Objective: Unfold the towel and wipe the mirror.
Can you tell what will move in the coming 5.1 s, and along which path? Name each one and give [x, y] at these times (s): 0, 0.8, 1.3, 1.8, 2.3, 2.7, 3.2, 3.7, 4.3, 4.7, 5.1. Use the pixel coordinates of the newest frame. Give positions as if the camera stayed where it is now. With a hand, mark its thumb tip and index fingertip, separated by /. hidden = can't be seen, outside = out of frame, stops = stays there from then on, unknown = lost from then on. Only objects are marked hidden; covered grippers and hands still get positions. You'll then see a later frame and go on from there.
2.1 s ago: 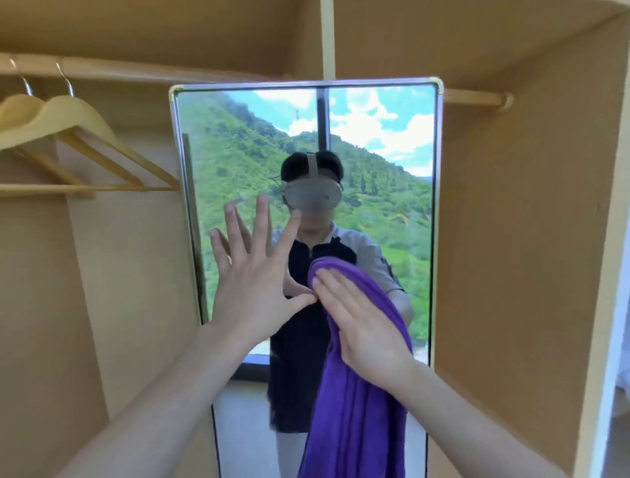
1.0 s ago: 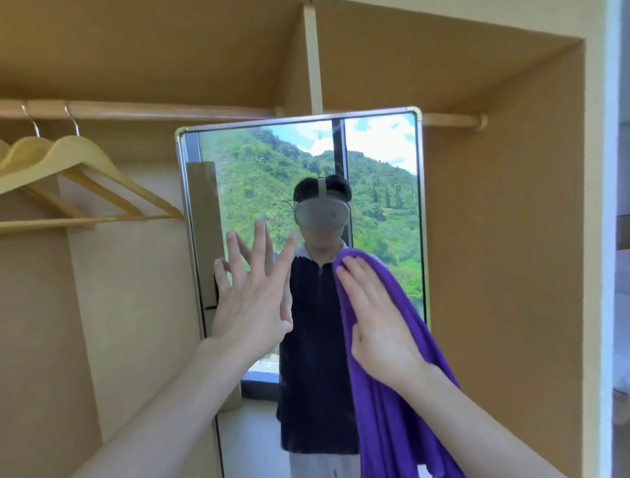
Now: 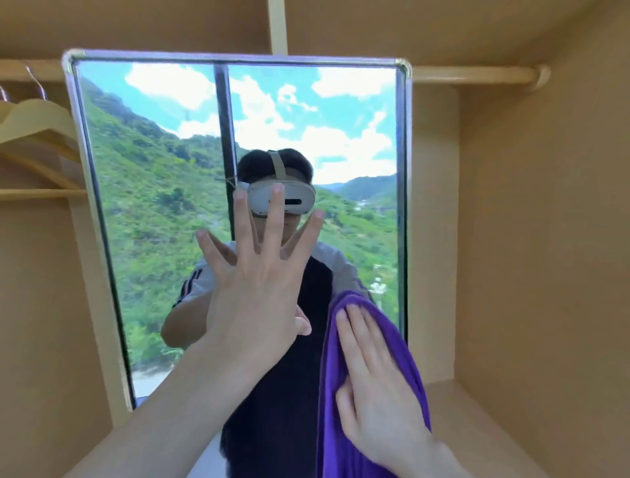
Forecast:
purple towel: [369, 394] [383, 399] [386, 460] [385, 468] [399, 407] outside outside outside outside [169, 435] outside
tall metal-framed mirror: [256, 315] [262, 322] [271, 310] [271, 319] [273, 318] [277, 324] [274, 323] [260, 318] [251, 320] [245, 322] [272, 322]
left hand: [310, 337]/[309, 211] [326, 382]/[321, 248] [320, 370]/[320, 246] [306, 439]/[327, 314] [302, 433]/[326, 313] [293, 434]/[318, 320] [199, 416]/[108, 323] [155, 424]/[110, 329] [132, 438]/[114, 332] [141, 436]/[108, 336] outside/[159, 423]
right hand: [344, 382]/[341, 309] [349, 367]/[364, 282] outside/[345, 413] [360, 399]/[362, 328] [361, 328]/[366, 260] [359, 413]/[359, 346] [291, 426]/[287, 355] [269, 420]/[277, 345] [194, 437]/[155, 365] [169, 333]/[158, 246] outside/[185, 454]

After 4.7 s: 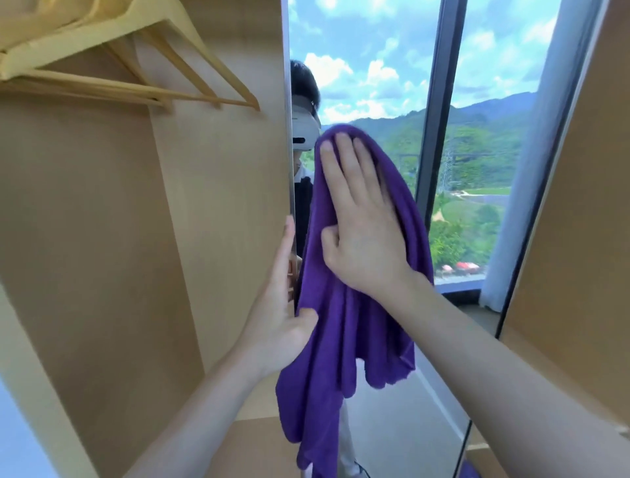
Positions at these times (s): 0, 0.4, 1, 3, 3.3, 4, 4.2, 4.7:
purple towel: [349, 301] [354, 424] [345, 412] [425, 403] [356, 423] [435, 386] [448, 412] [467, 362]
tall metal-framed mirror: [413, 217] [409, 225] [405, 242] [392, 254] [392, 261] [403, 275] [396, 279] [389, 288]
left hand: [310, 305]/[295, 220] [303, 361]/[304, 302] [314, 368]/[306, 375] [345, 362]/[316, 329] [319, 376]/[292, 339] [404, 380]/[385, 325] [410, 380]/[382, 327] [401, 386]/[382, 331]
right hand: [338, 224]/[335, 141] [344, 386]/[326, 326] [332, 359]/[334, 302] [366, 395]/[352, 335] [350, 410]/[329, 364] [429, 355]/[455, 312] [430, 394]/[456, 347] [437, 344]/[466, 299]

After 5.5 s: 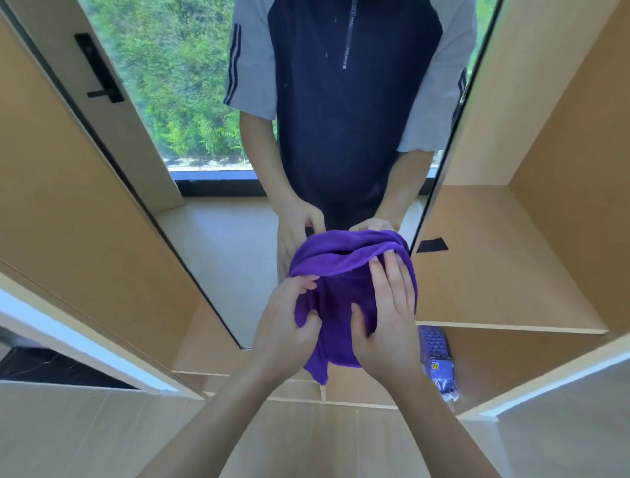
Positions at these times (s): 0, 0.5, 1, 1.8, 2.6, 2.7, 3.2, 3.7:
purple towel: [349, 291] [360, 273] [381, 238] [231, 272] [150, 212] [167, 235] [199, 267] [225, 313]
tall metal-framed mirror: [285, 143] [291, 130] [289, 140] [279, 164] [266, 178] [265, 182] [272, 175] [280, 166]
left hand: [310, 313]/[320, 283] [344, 281]/[356, 254] [293, 299]/[310, 263] [175, 275]/[181, 225] [150, 277]/[170, 254] [146, 278]/[181, 246] [151, 276]/[190, 234] [174, 272]/[187, 250]
right hand: [357, 302]/[375, 255] [331, 280]/[372, 251] [364, 245]/[397, 200] [251, 275]/[255, 250] [163, 199]/[161, 191] [181, 229]/[175, 224] [204, 257]/[202, 265] [237, 302]/[231, 311]

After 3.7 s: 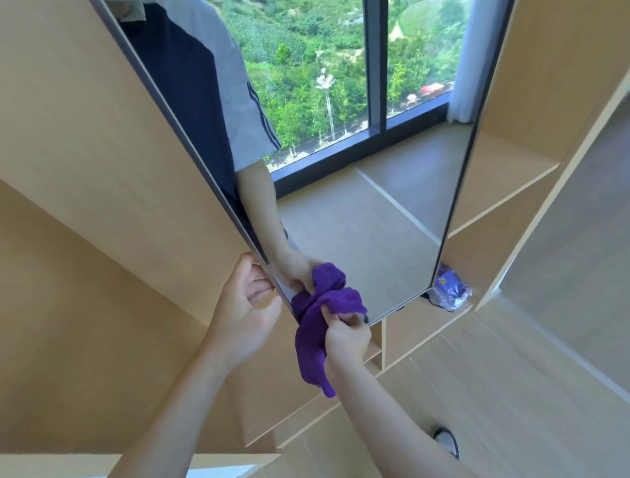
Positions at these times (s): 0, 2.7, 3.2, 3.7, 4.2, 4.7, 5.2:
purple towel: [323, 320] hidden hidden [332, 369] [333, 324] [323, 355] [389, 313]
tall metal-framed mirror: [335, 138] hidden hidden [334, 222] [328, 213] [327, 224] [339, 214]

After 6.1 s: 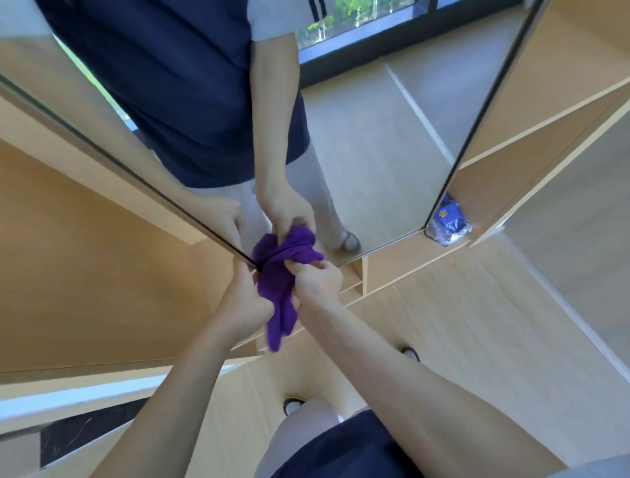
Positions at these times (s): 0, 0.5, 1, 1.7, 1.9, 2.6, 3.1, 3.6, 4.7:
purple towel: [283, 276] [383, 231] [329, 264] [379, 219] [381, 206] [283, 245] [313, 247] [256, 200] [270, 262]
tall metal-framed mirror: [300, 113] [288, 86] [279, 100] [271, 69] [265, 65] [288, 71] [295, 41] [287, 18] [293, 31]
left hand: [272, 299]/[259, 251] [283, 288]/[258, 255] [281, 308]/[262, 260] [294, 263]/[267, 250] [316, 289]/[274, 243] [268, 269]/[263, 285] [275, 286]/[268, 279] [235, 276]/[226, 208] [247, 233]/[236, 231]
right hand: [283, 262]/[294, 261] [415, 190]/[429, 202] [337, 255]/[336, 248] [410, 176]/[425, 192] [368, 187]/[389, 199] [304, 277]/[300, 240] [345, 216]/[349, 210] [208, 215]/[186, 168] [284, 229]/[309, 214]

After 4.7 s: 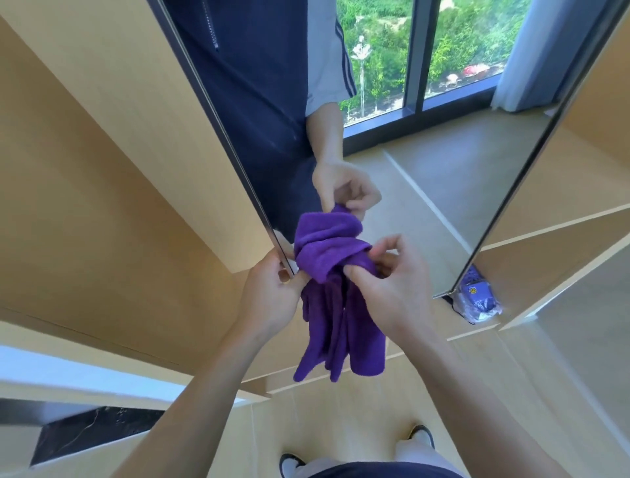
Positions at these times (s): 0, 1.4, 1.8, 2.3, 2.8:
purple towel: [335, 286] [337, 179] [337, 171] [391, 107] [351, 184]
tall metal-framed mirror: [379, 138] [368, 122] [365, 65] [385, 36] [393, 39]
left hand: [317, 263]/[307, 261] [300, 280]/[305, 246] [266, 240]/[275, 176] [278, 219]/[266, 163] [283, 234]/[278, 163]
right hand: [348, 264]/[370, 256] [305, 181]/[280, 125] [331, 168]/[301, 89] [393, 88]/outside [343, 168]/[292, 116]

